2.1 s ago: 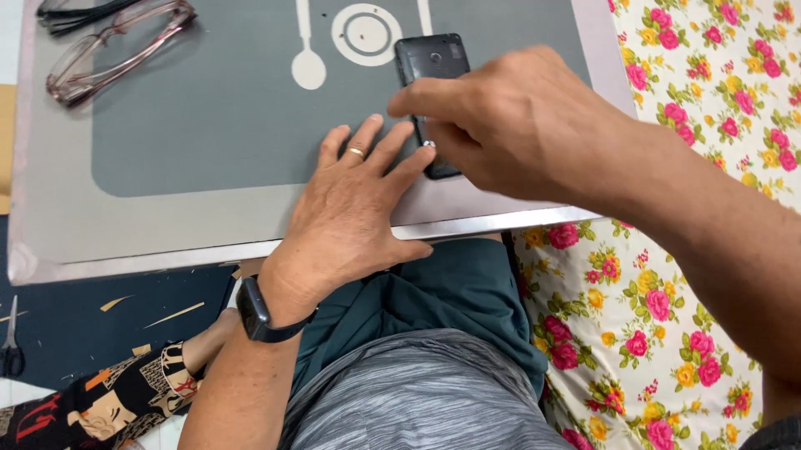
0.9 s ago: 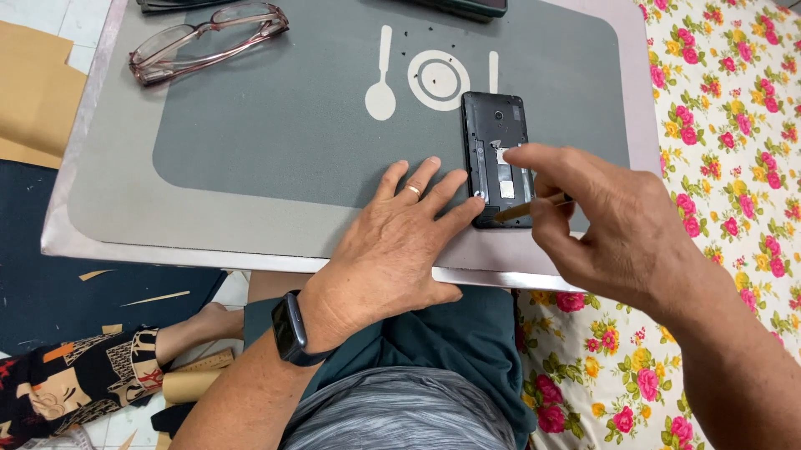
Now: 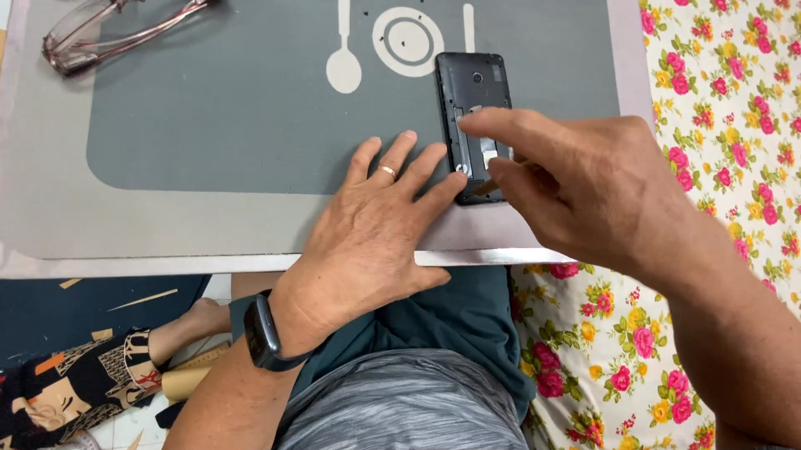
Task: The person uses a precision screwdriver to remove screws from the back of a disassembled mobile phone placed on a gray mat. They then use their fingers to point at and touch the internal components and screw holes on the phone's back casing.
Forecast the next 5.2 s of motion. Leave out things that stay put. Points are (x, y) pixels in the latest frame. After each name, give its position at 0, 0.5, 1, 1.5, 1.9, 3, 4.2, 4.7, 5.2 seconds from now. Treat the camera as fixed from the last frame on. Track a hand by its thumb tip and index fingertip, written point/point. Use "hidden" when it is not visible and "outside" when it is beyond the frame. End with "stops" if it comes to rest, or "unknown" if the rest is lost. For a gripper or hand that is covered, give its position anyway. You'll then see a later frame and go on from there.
right hand: (503, 159)/(474, 126) (522, 187)/(488, 147) (511, 181)/(497, 164) (524, 182)/(487, 161) (526, 191)/(481, 161) (508, 187)/(494, 171) (498, 177)/(481, 160) (491, 181)/(478, 165) (496, 176)/(474, 160)

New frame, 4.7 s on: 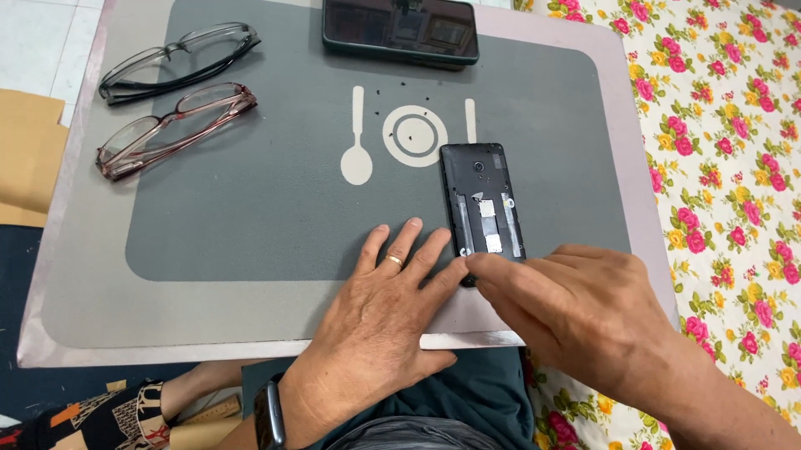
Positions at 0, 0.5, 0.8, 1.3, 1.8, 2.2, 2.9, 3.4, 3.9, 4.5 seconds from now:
gold precision screwdriver: hidden hidden hidden (530, 153) (459, 52) (449, 60) (550, 127) (547, 137) stops
tiny black screw: (403, 84) (403, 84) (403, 84) (403, 84) (403, 84) (401, 81) (493, 137) (483, 148) stops
right hand: (486, 284)/(473, 269) (490, 278)/(469, 263) (500, 279)/(462, 262) (584, 110)/(565, 96) (472, 19)/(467, 8) (460, 33)/(453, 25) (572, 102)/(569, 93) (570, 112)/(563, 105) stops

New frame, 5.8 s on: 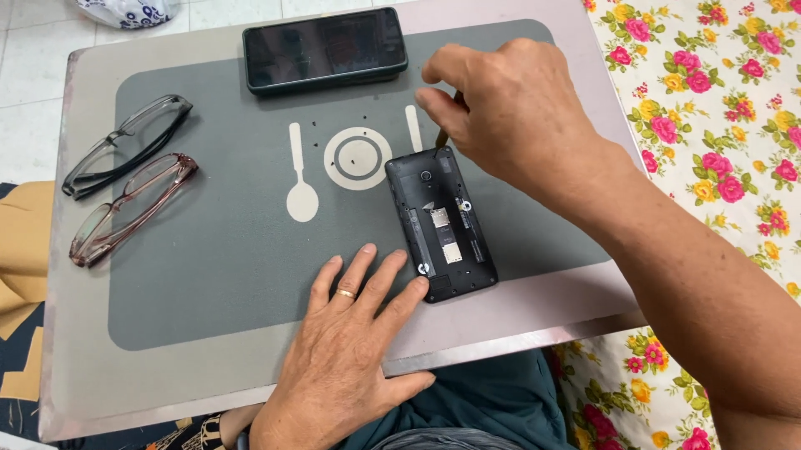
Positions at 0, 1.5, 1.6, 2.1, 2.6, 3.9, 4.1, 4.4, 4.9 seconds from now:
gold precision screwdriver: (448, 126) (446, 127) (442, 131) (447, 128) (441, 132) (445, 137) (447, 133) (448, 132) (445, 143)
left hand: (427, 380)/(424, 285) (425, 379)/(418, 292) (426, 379)/(419, 291) (424, 379)/(419, 291) (425, 376)/(442, 297) (456, 375)/(449, 284) stops
right hand: (430, 84)/(443, 85) (452, 91)/(414, 66) (455, 106)/(402, 72) (431, 97)/(425, 74) (426, 95)/(415, 60) (455, 101)/(411, 62) (436, 105)/(418, 68) (430, 93)/(425, 67) (458, 103)/(433, 67)

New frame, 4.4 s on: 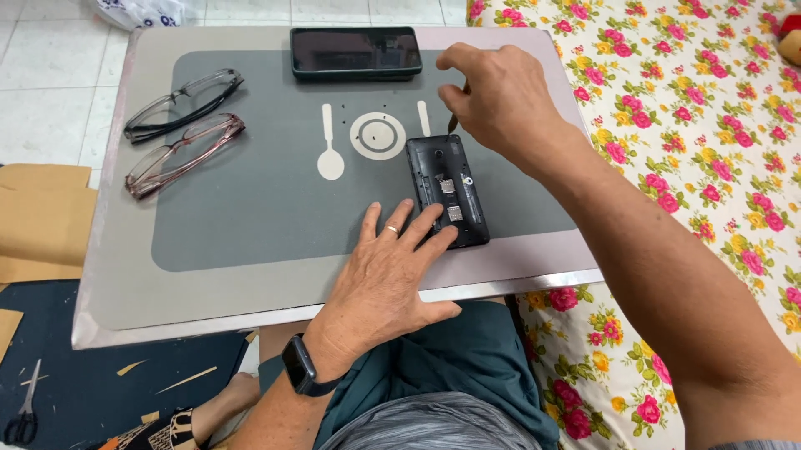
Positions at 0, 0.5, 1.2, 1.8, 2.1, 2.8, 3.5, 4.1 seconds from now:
right hand: (446, 82)/(444, 63) (468, 89)/(450, 63) (444, 79)/(446, 70) (439, 87)/(438, 64) (446, 80)/(443, 70) (447, 94)/(437, 55) (465, 102)/(421, 74) (468, 97)/(431, 67)

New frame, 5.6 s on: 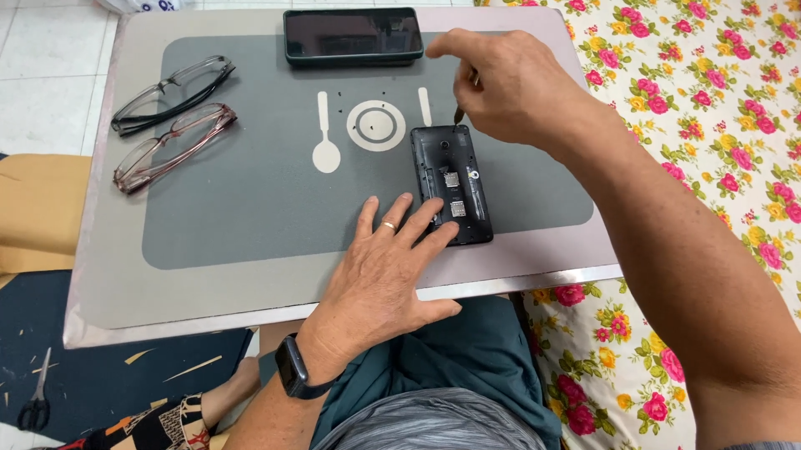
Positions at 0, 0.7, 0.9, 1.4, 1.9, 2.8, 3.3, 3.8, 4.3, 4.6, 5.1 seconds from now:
right hand: (471, 74)/(433, 52) (480, 89)/(436, 37) (453, 64)/(459, 44) (474, 71)/(455, 67) (472, 69)/(466, 73) (474, 77)/(439, 52) (463, 75)/(438, 44) (479, 77)/(447, 44) (475, 78)/(447, 46) (483, 74)/(465, 49) (491, 77)/(468, 50)

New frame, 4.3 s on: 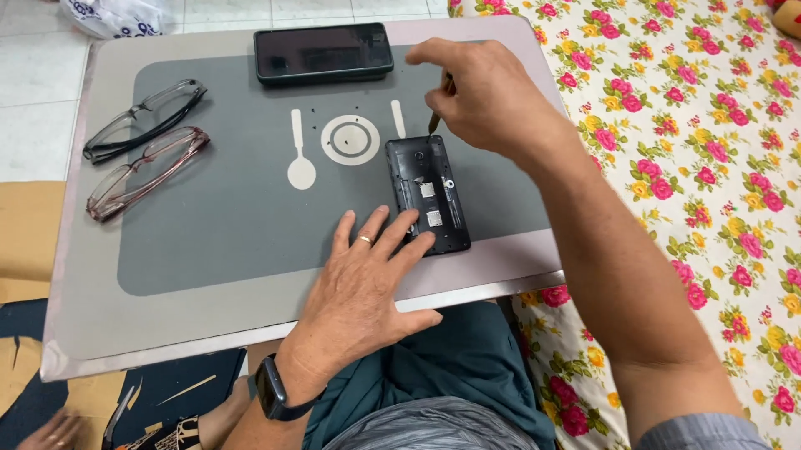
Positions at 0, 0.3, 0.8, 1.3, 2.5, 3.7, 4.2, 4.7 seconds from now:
right hand: (441, 90)/(412, 60) (448, 86)/(429, 62) (456, 88)/(432, 63) (437, 78)/(437, 76) (438, 112)/(410, 54) (441, 98)/(413, 69) (449, 83)/(427, 68) (453, 84)/(422, 65)

